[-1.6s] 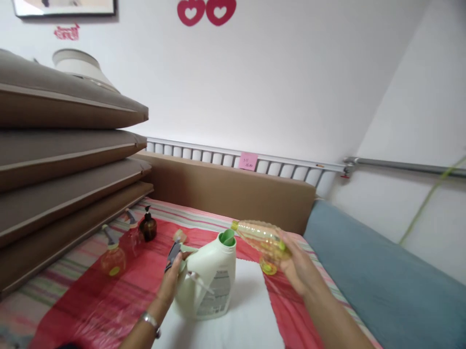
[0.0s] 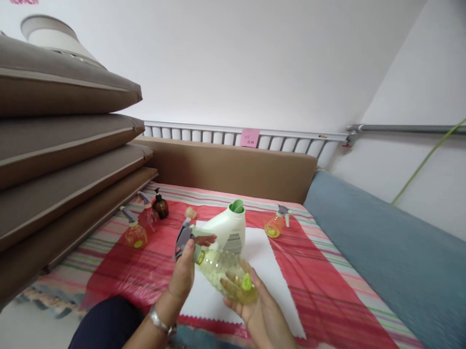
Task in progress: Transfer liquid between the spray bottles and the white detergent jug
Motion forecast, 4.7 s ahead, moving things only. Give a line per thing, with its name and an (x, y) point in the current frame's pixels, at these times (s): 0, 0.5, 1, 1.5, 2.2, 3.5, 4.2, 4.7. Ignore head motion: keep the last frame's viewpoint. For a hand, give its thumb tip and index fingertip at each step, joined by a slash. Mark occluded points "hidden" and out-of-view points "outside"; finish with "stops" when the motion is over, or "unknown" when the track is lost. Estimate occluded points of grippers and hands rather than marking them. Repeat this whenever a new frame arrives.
yellow ribbed spray bottle: (227, 273) (221, 279) (217, 284) (216, 283) (215, 293) (208, 299) (213, 302) (211, 302)
grey trigger spray head with tube: (185, 238) (170, 237) (173, 240) (171, 241) (171, 238) (168, 243) stops
left hand: (188, 235)/(206, 239) (177, 235)/(199, 238) (184, 238)/(202, 247) (181, 240)/(203, 251) (184, 243)/(195, 258) (181, 249)/(193, 265) (179, 245)/(195, 262) (183, 247)/(198, 264)
right hand: (253, 268)/(242, 260) (248, 273)/(234, 266) (248, 279)/(236, 270) (246, 281)/(237, 270) (223, 326)/(231, 274) (232, 307)/(219, 284) (225, 329)/(229, 280) (238, 303)/(229, 282)

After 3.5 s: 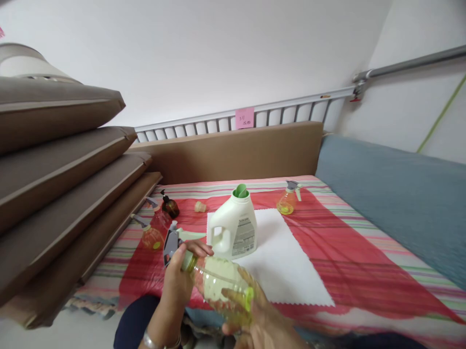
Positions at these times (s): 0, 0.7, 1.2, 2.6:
right hand: (247, 293)/(235, 270) (242, 314)/(244, 266) (253, 288)/(245, 267) (254, 281)/(227, 293)

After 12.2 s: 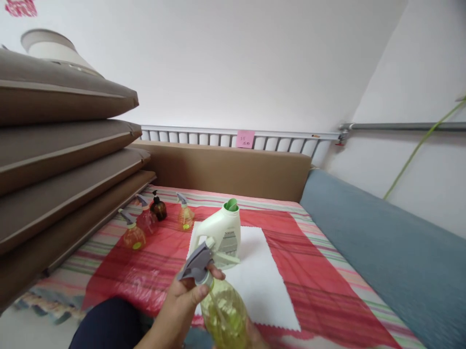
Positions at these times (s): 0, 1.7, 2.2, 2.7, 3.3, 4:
white detergent jug: (221, 234) (221, 234) (223, 236) (233, 237) (258, 236) (260, 237)
yellow ribbed spray bottle: (225, 315) hidden hidden (304, 264) (330, 232) (330, 231)
grey trigger spray head with tube: (199, 262) (182, 227) (198, 224) (215, 225) (246, 218) (249, 219)
left hand: (205, 280)/(212, 271) (178, 223)/(186, 221) (193, 221)/(200, 220) (211, 221)/(214, 236) (244, 213)/(240, 226) (247, 215)/(244, 226)

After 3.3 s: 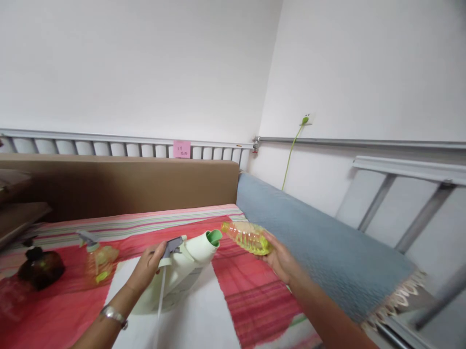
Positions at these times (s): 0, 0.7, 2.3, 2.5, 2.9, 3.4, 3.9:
white detergent jug: (178, 273) (182, 273) (183, 273) (181, 273) (165, 278) (145, 291) (147, 290)
yellow ribbed spray bottle: (248, 238) (248, 237) (243, 226) (236, 224) (199, 220) (136, 219) (130, 220)
grey trigger spray head with tube: (172, 248) (176, 248) (177, 249) (175, 251) (148, 265) (117, 285) (114, 285)
left hand: (168, 243)/(164, 262) (172, 243)/(170, 259) (173, 244)/(173, 258) (169, 246)/(171, 257) (141, 261)/(153, 261) (106, 284)/(124, 280) (101, 286)/(117, 279)
right hand: (264, 231)/(256, 229) (260, 226)/(253, 225) (245, 222)/(246, 209) (236, 226)/(235, 205) (199, 229)/(192, 199) (132, 226)/(127, 198) (127, 227)/(120, 202)

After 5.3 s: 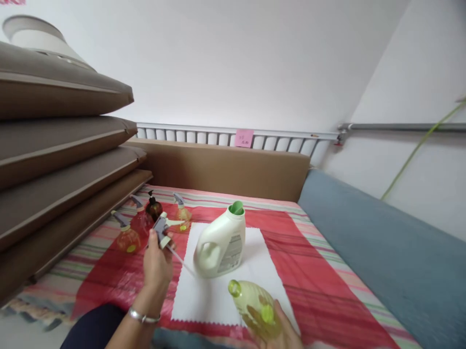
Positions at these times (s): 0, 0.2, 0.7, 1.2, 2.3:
yellow ribbed spray bottle: (255, 307) (241, 312) (202, 303) (170, 266) (165, 267)
grey trigger spray head with tube: (162, 229) (158, 228) (159, 252) hidden (97, 207)
left hand: (155, 230)/(163, 227) (153, 230)/(161, 227) (167, 259)/(165, 255) unknown
right hand: (270, 300)/(257, 299) (259, 301)/(244, 301) (215, 291)/(203, 308) (184, 262)/(171, 269) (178, 260)/(164, 267)

